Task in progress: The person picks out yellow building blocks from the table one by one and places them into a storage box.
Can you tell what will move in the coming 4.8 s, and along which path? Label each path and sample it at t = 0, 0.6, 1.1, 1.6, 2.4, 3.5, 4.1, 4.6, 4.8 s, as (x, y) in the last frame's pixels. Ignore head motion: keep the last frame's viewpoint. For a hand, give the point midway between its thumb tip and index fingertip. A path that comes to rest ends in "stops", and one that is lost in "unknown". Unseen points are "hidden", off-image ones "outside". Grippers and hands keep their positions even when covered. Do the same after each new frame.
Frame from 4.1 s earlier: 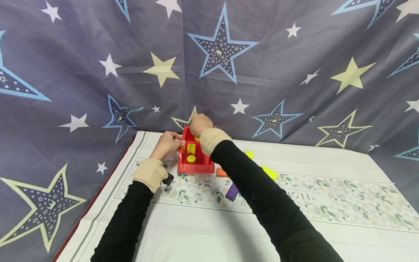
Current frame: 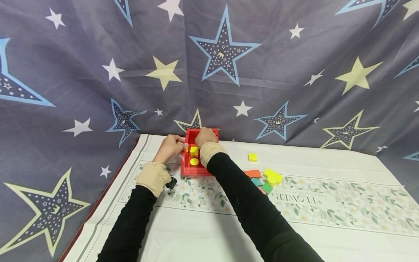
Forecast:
right hand: (196, 137) (196, 133) (203, 127) (222, 126) (235, 133) (246, 148) (246, 153) stops

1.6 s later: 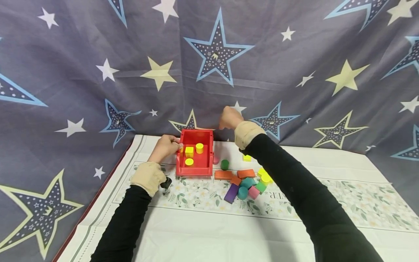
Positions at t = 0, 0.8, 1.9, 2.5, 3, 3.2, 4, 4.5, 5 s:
right hand: (217, 127) (229, 133) (240, 148) (241, 153) stops

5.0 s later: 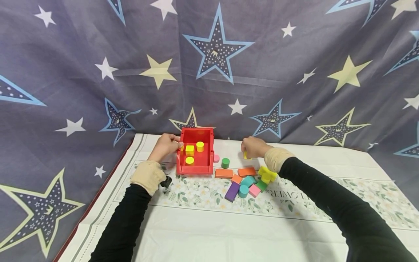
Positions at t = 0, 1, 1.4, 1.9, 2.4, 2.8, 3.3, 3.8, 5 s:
flat yellow square block: (247, 156) (231, 134) (220, 130) (207, 133) (200, 138) (198, 140) (198, 143) hidden hidden
right hand: (240, 154) (226, 134) (215, 130) (202, 132) (193, 136) (192, 138) (190, 137) (187, 136) (186, 144)

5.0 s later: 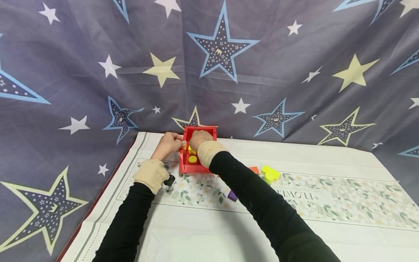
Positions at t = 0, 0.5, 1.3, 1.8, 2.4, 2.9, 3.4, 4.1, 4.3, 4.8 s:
right hand: (189, 143) (189, 145) (189, 145) (189, 146) (189, 146) (189, 146) (189, 146) (187, 141) (186, 139) (194, 134)

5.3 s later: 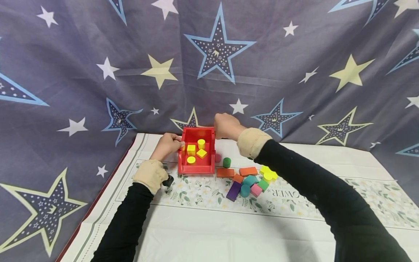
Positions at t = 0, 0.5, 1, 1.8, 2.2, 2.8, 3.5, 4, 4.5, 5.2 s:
right hand: (214, 134) (233, 140) (250, 151) (261, 171) (260, 173) (259, 175) stops

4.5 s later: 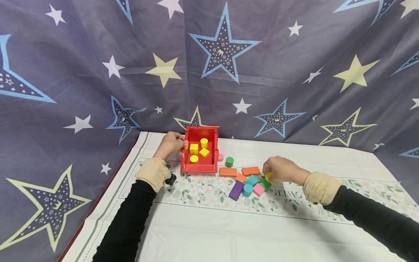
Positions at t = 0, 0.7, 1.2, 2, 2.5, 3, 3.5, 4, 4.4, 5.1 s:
yellow arch block: (268, 178) (269, 178) (269, 178) (262, 157) (242, 142) (227, 134) (220, 129) (215, 126) (212, 126) (207, 127)
right hand: (261, 178) (261, 177) (263, 176) (255, 155) (237, 141) (222, 133) (215, 127) (209, 124) (207, 123) (202, 124)

